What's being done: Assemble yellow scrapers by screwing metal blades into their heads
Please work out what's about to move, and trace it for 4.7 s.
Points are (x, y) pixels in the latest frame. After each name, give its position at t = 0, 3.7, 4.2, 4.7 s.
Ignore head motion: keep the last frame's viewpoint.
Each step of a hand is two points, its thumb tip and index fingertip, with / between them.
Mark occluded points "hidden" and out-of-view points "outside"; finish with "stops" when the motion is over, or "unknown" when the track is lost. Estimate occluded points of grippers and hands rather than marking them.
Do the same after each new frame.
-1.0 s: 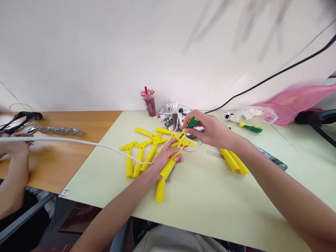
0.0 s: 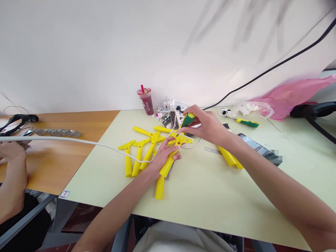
green and yellow screwdriver: (187, 121) hidden (271, 93) (203, 128)
yellow scraper: (172, 157) (156, 154) (162, 148) (164, 146)
clear plastic bag: (255, 109) hidden (269, 103) (280, 114)
left hand: (183, 146)/(175, 140) (161, 143)/(157, 136) (167, 136)/(162, 131) (168, 135)/(163, 130)

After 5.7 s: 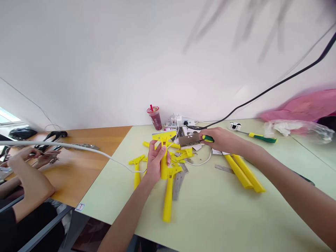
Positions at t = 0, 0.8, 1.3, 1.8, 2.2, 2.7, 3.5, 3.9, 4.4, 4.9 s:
green and yellow screwdriver: (209, 139) (211, 150) (214, 144) (215, 141) (218, 139) (219, 138) (222, 137) (224, 137) (231, 132) (244, 126)
yellow scraper: (164, 154) (178, 123) (178, 123) (174, 128) (177, 126) (179, 127) (183, 142) (186, 149) (201, 149) (197, 143)
black and white cardboard sleeve: (189, 141) (187, 148) (181, 151) (184, 148) (186, 146) (190, 148) (187, 138) (189, 137) (195, 136) (198, 125)
left hand: (168, 147)/(159, 143) (185, 106)/(168, 98) (186, 107)/(175, 105) (170, 107)/(167, 107) (171, 108)/(169, 107) (174, 110)/(172, 109) (192, 120)/(189, 121) (194, 133)/(192, 135) (200, 136)/(199, 123) (198, 128)/(195, 125)
right hand: (202, 141)/(201, 142) (203, 150)/(201, 154) (202, 143)/(200, 144) (203, 139)/(202, 141) (204, 135)/(203, 137) (205, 134)/(204, 136) (206, 132)/(207, 136) (207, 134)/(210, 136) (212, 131)/(215, 132) (213, 127)/(218, 117)

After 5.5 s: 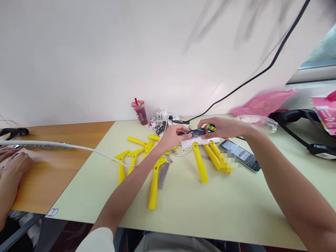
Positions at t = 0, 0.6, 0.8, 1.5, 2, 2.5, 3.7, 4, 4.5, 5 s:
green and yellow screwdriver: (211, 128) (211, 128) (213, 128) (202, 134) (195, 162) (196, 174) (196, 176) (196, 177) (198, 167) (197, 167)
yellow scraper: (199, 158) (208, 159) stops
yellow scraper: (154, 183) (154, 183) (154, 183) (154, 183) (154, 183) (155, 188) (165, 184) (160, 188) (165, 189) (163, 190)
black and white cardboard sleeve: (193, 137) (205, 139) (205, 139) (206, 143) stops
metal blade: hidden hidden hidden (194, 164) (171, 161) (175, 166) (174, 168) (173, 164) (174, 162) (173, 164)
left hand: (194, 136)/(191, 133) (197, 152)/(193, 148) (200, 157)/(198, 156) (185, 163)/(181, 163) (162, 156)/(161, 155) (159, 163)/(156, 162) (162, 157)/(164, 154) (165, 155)/(166, 154) (171, 158)/(170, 158) (173, 158)/(172, 159)
right hand: (201, 139)/(200, 132) (205, 136)/(207, 135) (207, 134)/(210, 134) (190, 138)/(195, 139) (177, 168)/(182, 167) (176, 158)/(181, 159) (176, 160)/(181, 161) (175, 165)/(184, 164) (175, 164)/(185, 163) (175, 165)/(182, 164)

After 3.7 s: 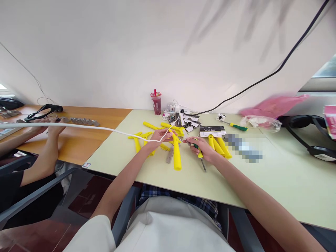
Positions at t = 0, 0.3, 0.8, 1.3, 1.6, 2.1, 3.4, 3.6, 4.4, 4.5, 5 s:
green and yellow screwdriver: (200, 153) (200, 152) (203, 146) (202, 147) (200, 147) (200, 148) (206, 151) (205, 151) (201, 151) stops
yellow scraper: (176, 150) (172, 152) (175, 156) (173, 157) (171, 158) (171, 155) (188, 163) (188, 163) (185, 163) (185, 163) (186, 160)
yellow clamp plate: hidden hidden hidden hidden hidden hidden hidden (165, 133) (179, 140) stops
left hand: (175, 134)/(175, 135) (177, 133)/(177, 134) (181, 138)/(180, 139) (182, 139)/(181, 140) (183, 140)/(179, 140) (178, 134)/(173, 137) (170, 136)/(168, 139) (174, 132)/(170, 134) (181, 140)/(175, 139) (181, 140)/(176, 141) (182, 140)/(182, 138)
right hand: (185, 139)/(189, 142) (184, 140)/(191, 143) (184, 141)/(192, 144) (184, 143)/(189, 144) (182, 145)/(188, 146) (183, 140)/(186, 146) (187, 146)/(194, 150) (187, 146)/(193, 150) (183, 143)/(189, 149) (184, 142)/(189, 149) (186, 139)/(190, 147)

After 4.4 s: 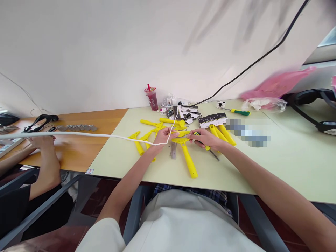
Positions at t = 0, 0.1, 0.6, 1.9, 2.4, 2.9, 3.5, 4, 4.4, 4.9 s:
green and yellow screwdriver: (204, 143) (204, 143) (204, 142) (200, 146) (200, 147) (200, 147) (201, 149) (200, 148) (201, 149) (203, 143)
yellow scraper: (188, 157) (188, 157) (189, 154) (196, 150) (195, 150) (196, 151) (197, 153) (197, 152) (197, 153) (197, 145)
metal blade: (182, 137) hidden hidden hidden hidden hidden (183, 133) (183, 132) (185, 132) (188, 124)
yellow clamp plate: (180, 134) (180, 133) (182, 133) (183, 134) (185, 132) (183, 134) (182, 136) (183, 135) (185, 135) (189, 127)
left hand: (181, 134)/(176, 133) (182, 134)/(177, 135) (182, 134)/(182, 132) (183, 137)/(184, 134) (182, 136)/(184, 134) (182, 133)/(179, 135) (181, 135)/(178, 138) (183, 134)/(179, 135) (183, 136)/(182, 134) (178, 127)/(180, 133)
right hand: (184, 137)/(191, 142) (185, 136)/(191, 142) (186, 133)/(192, 140) (182, 138)/(185, 140) (182, 139)/(186, 139) (182, 139)/(185, 140) (182, 141)/(184, 142) (184, 139)/(184, 141) (181, 137)/(185, 141) (187, 129)/(192, 133)

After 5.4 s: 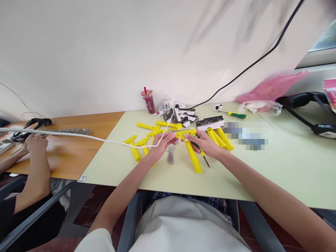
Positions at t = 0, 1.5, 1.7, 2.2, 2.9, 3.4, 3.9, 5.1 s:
green and yellow screwdriver: (200, 150) (198, 150) (198, 151) (204, 144) (200, 152) (200, 155) (199, 156) (199, 153)
yellow scraper: (192, 153) (190, 155) (191, 156) (197, 145) (193, 155) (193, 158) (193, 160) (193, 157)
metal blade: (185, 130) (185, 132) (185, 131) (194, 125) (187, 135) (186, 137) stops
yellow clamp plate: (186, 133) (186, 135) (185, 135) (194, 127) (187, 137) stops
left hand: (175, 134)/(176, 137) (177, 135)/(176, 130) (176, 134)/(176, 128) (168, 140)/(168, 140) (169, 152)/(166, 151) (181, 140)/(176, 142) (182, 142)/(178, 141) (174, 143)/(173, 144)
right hand: (182, 137)/(186, 141) (181, 139)/(184, 143) (181, 139)/(184, 143) (192, 128)/(195, 134) (185, 139)/(186, 145) (182, 143)/(185, 149) (181, 144)/(183, 150) (183, 141)/(187, 146)

